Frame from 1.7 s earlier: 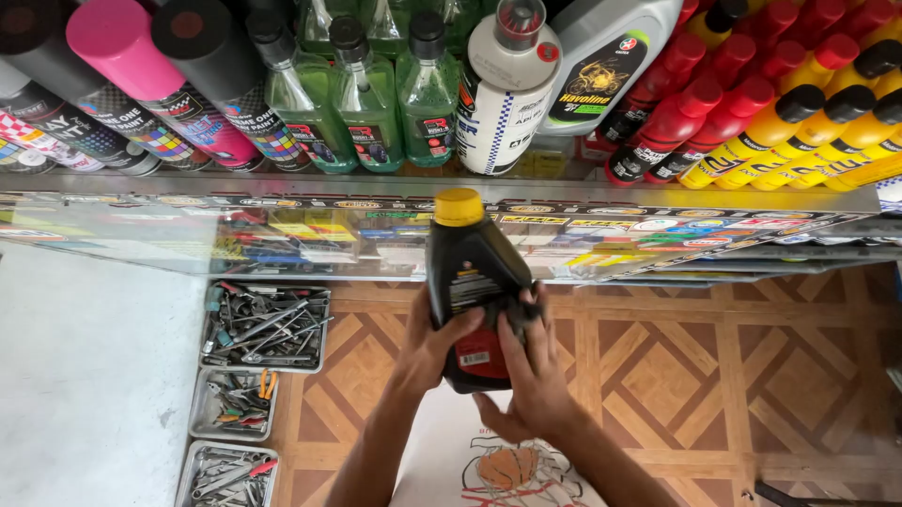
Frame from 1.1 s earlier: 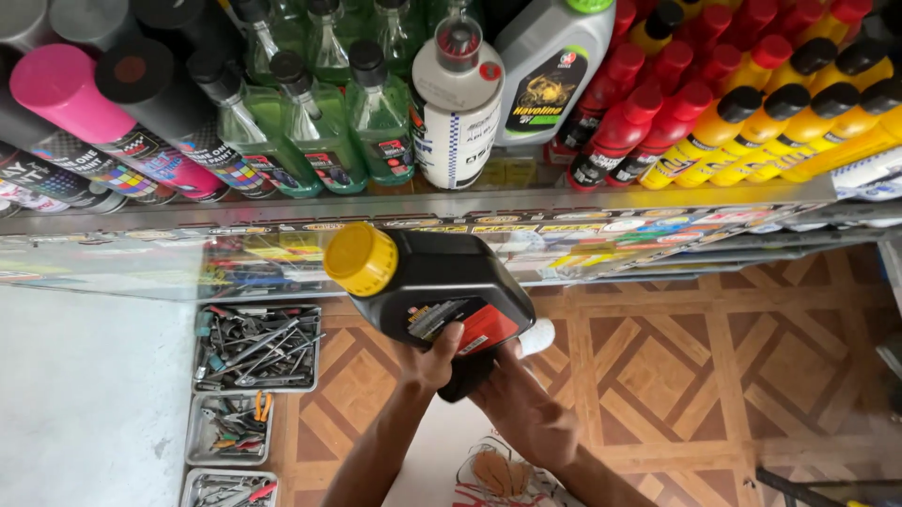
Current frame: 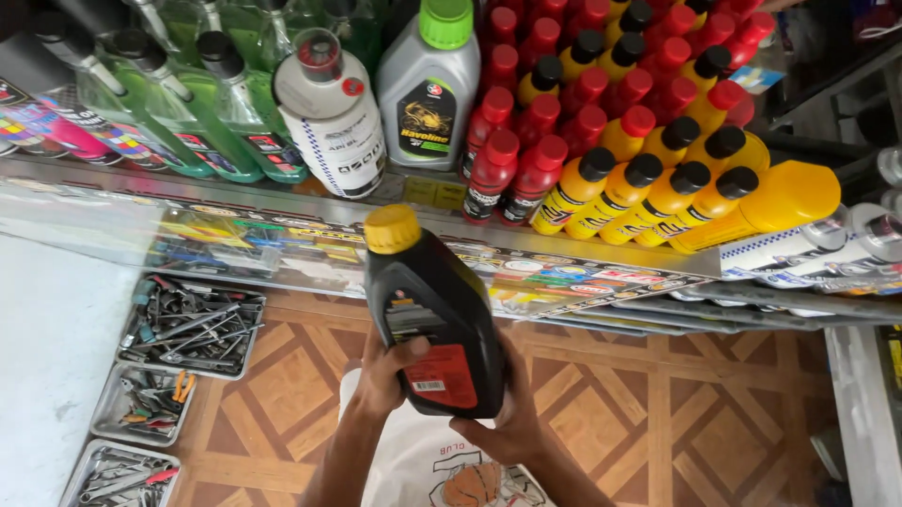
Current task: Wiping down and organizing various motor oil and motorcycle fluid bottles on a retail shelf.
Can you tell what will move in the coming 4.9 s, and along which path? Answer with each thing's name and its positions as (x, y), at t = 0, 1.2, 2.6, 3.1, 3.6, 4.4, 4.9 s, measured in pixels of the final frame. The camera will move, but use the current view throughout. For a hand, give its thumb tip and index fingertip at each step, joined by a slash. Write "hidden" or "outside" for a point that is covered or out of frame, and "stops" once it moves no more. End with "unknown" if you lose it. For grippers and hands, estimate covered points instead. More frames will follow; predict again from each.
black oil bottle with yellow cap: (431, 321) (359, 339) (388, 358) (376, 390) (370, 394) (403, 327) (396, 290)
small dark rag: hidden (401, 364) (437, 290) (359, 285) (381, 304) hidden hidden
left hand: (420, 349)/(422, 306) (331, 402)/(389, 316) (376, 430)/(383, 297) (347, 452)/(400, 329) (360, 454)/(373, 324) (391, 375)/(351, 277) (402, 373)/(367, 223)
right hand: (458, 422)/(493, 332) (362, 465)/(374, 375) (371, 398)/(420, 289) (366, 332)/(363, 275) (385, 350)/(377, 330) (380, 393)/(404, 334) (354, 368)/(398, 263)

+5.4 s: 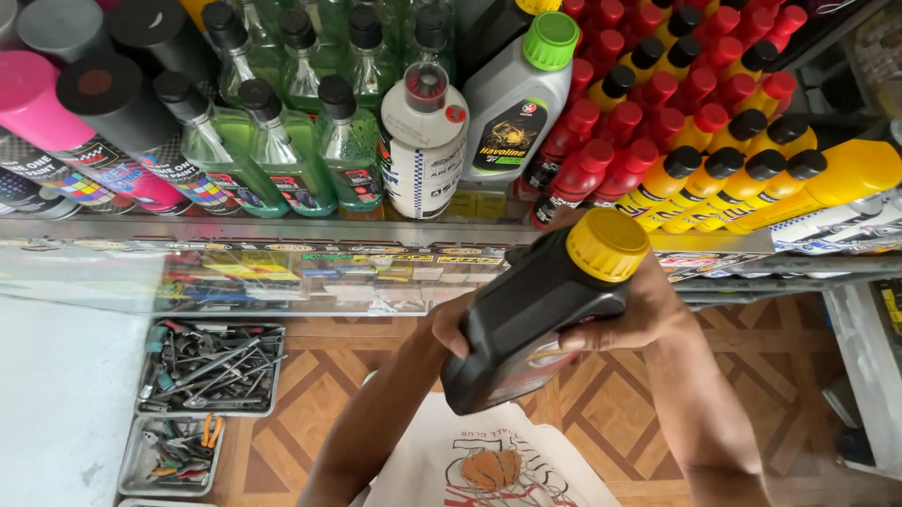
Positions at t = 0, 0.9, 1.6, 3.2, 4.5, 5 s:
black oil bottle with yellow cap: (533, 317) (523, 149) (536, 139) (548, 125) (558, 154) (551, 124)
grey oil bottle with green cap: (513, 104) (513, 104) (513, 104) (521, 41) outside (648, 122)
left hand: (467, 356)/(520, 324) (503, 190)/(492, 111) (511, 165)/(500, 91) (552, 161)/(529, 64) (551, 186)/(532, 101) (549, 159)/(520, 65)
right hand: (557, 340)/(548, 271) (540, 178)/(551, 94) (557, 138)/(600, 57) (593, 47)/outside outside unknown

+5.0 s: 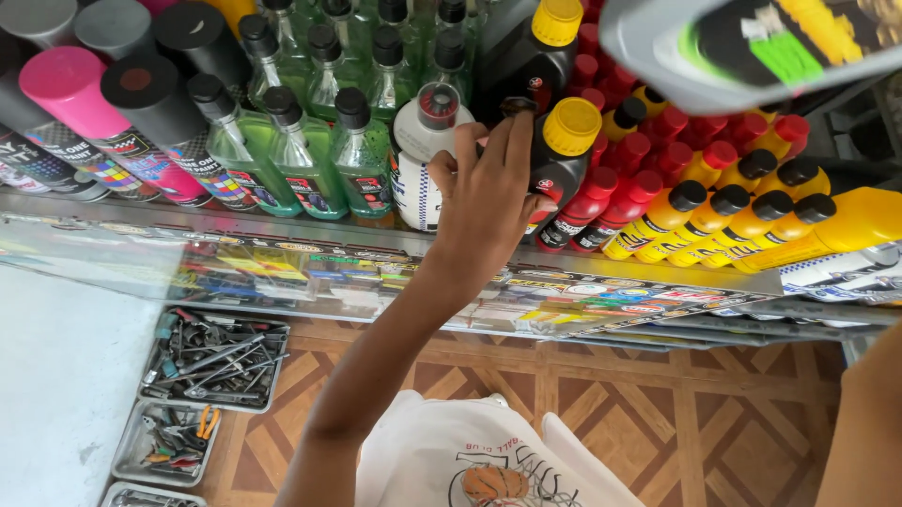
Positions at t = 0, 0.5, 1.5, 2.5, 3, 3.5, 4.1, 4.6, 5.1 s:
black oil bottle with yellow cap: (555, 166) (532, 185) stops
grey oil bottle with green cap: (643, 185) (713, 340) (487, 343) (484, 342) (482, 365) (476, 343) (484, 336) (481, 344) (504, 352)
small dark rag: hidden hidden (501, 353) (449, 415) (466, 423) (482, 430) (540, 391) (543, 378) (572, 338)
left hand: (549, 202)/(525, 114) (540, 405)/(595, 274) (452, 361)/(482, 336) (434, 344)/(473, 348) (430, 350)/(480, 345) (442, 362)/(478, 345) (477, 403)/(478, 355) (500, 395)/(473, 322) (512, 403)/(494, 348)

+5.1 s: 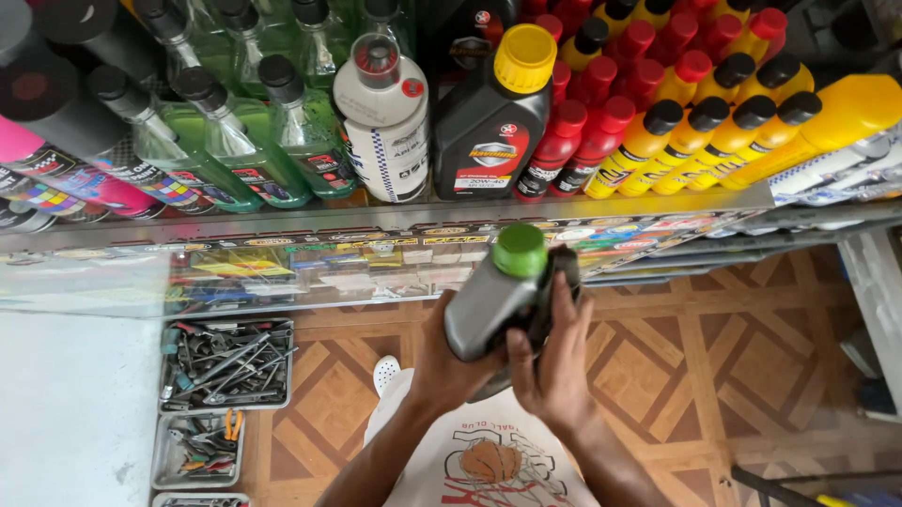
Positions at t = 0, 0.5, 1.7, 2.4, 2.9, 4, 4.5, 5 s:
grey oil bottle with green cap: (496, 307) (572, 318) (508, 318) (500, 328) (546, 309) (470, 302) (501, 334) (476, 307)
small dark rag: (560, 279) (618, 370) (569, 377) (560, 326) (568, 383) (512, 375) (553, 249) (531, 409)
left hand: (510, 356)/(484, 304) (571, 356)/(566, 285) (504, 341)/(505, 314) (502, 349)/(496, 315) (535, 348)/(502, 268) (465, 326)/(454, 253) (497, 361)/(494, 278) (455, 320)/(504, 281)
right hand: (519, 332)/(556, 280) (579, 387)/(625, 341) (539, 416)/(565, 367) (524, 362)/(552, 303) (514, 394)/(543, 335) (488, 451)/(485, 381) (507, 366)/(525, 249) (495, 446)/(496, 422)

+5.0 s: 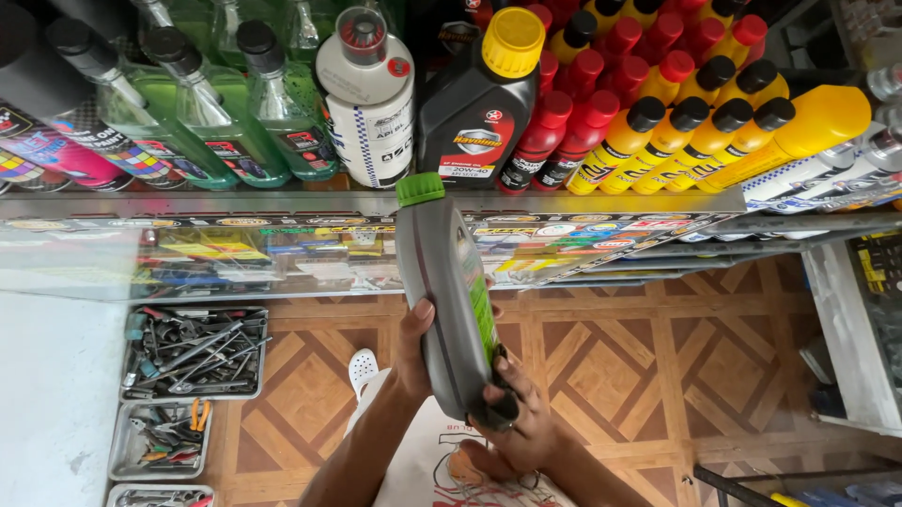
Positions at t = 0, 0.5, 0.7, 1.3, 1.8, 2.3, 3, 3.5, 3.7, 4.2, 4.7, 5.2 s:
grey oil bottle with green cap: (447, 299) (469, 321) (463, 322) (443, 337) (450, 338) (435, 315) (429, 293) (406, 290) (408, 292) (425, 326) (366, 300) (314, 268)
small dark rag: (498, 403) (533, 307) (512, 293) (440, 279) (477, 245) (493, 332) (512, 286) (493, 326) (510, 379) (398, 209) (435, 332) (432, 346)
left hand: (423, 311)/(477, 275) (461, 366)/(492, 293) (448, 348)/(492, 310) (424, 352)/(472, 325) (419, 336)/(462, 314) (389, 346)/(446, 295) (437, 343)/(424, 297) (403, 329)/(406, 286) (397, 332)/(413, 299) (437, 370)/(424, 309) (353, 346)/(359, 299) (361, 350)/(276, 230)
right hand: (461, 438)/(463, 415) (505, 434)/(509, 312) (490, 435)/(488, 302) (418, 404)/(405, 291) (436, 357)/(449, 251) (425, 439)/(494, 316) (444, 410)/(492, 291) (450, 430)/(462, 340) (484, 396)/(497, 349) (393, 364)/(386, 214) (374, 407)/(430, 327) (356, 364)/(404, 359)

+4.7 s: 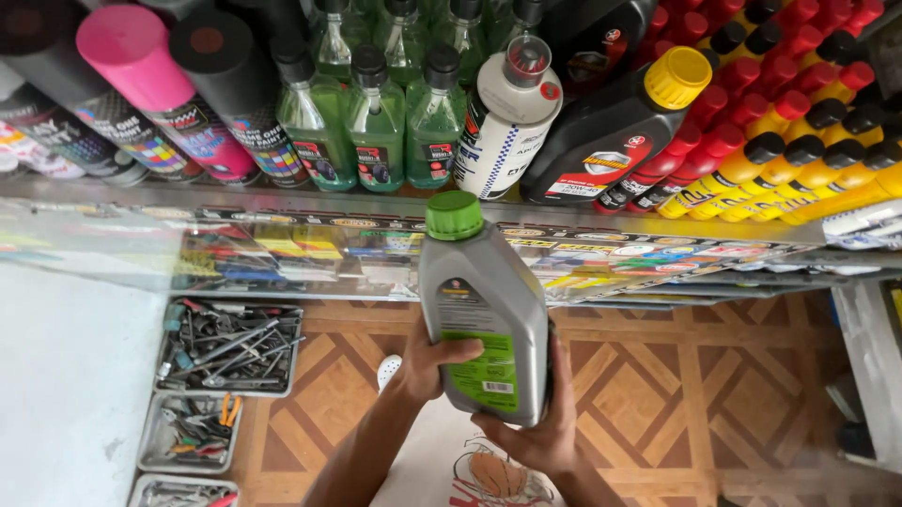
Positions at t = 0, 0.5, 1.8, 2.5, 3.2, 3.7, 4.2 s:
grey oil bottle with green cap: (483, 310) (483, 280) (588, 347) (518, 311) (560, 305) (540, 330) (476, 323)
small dark rag: (551, 345) (558, 360) (685, 248) (671, 398) (619, 279) (613, 231) (540, 225)
left hand: (471, 353)/(476, 309) (527, 361)/(447, 240) (585, 399)/(590, 346) (549, 393)/(544, 347) (606, 359)/(545, 302) (542, 386)/(510, 297) (480, 376)/(472, 308)
right hand: (482, 415)/(552, 341) (470, 372)/(540, 371) (669, 374)/(662, 258) (750, 392)/(633, 350) (595, 345)/(610, 276) (596, 408)/(580, 261) (491, 345)/(519, 242)

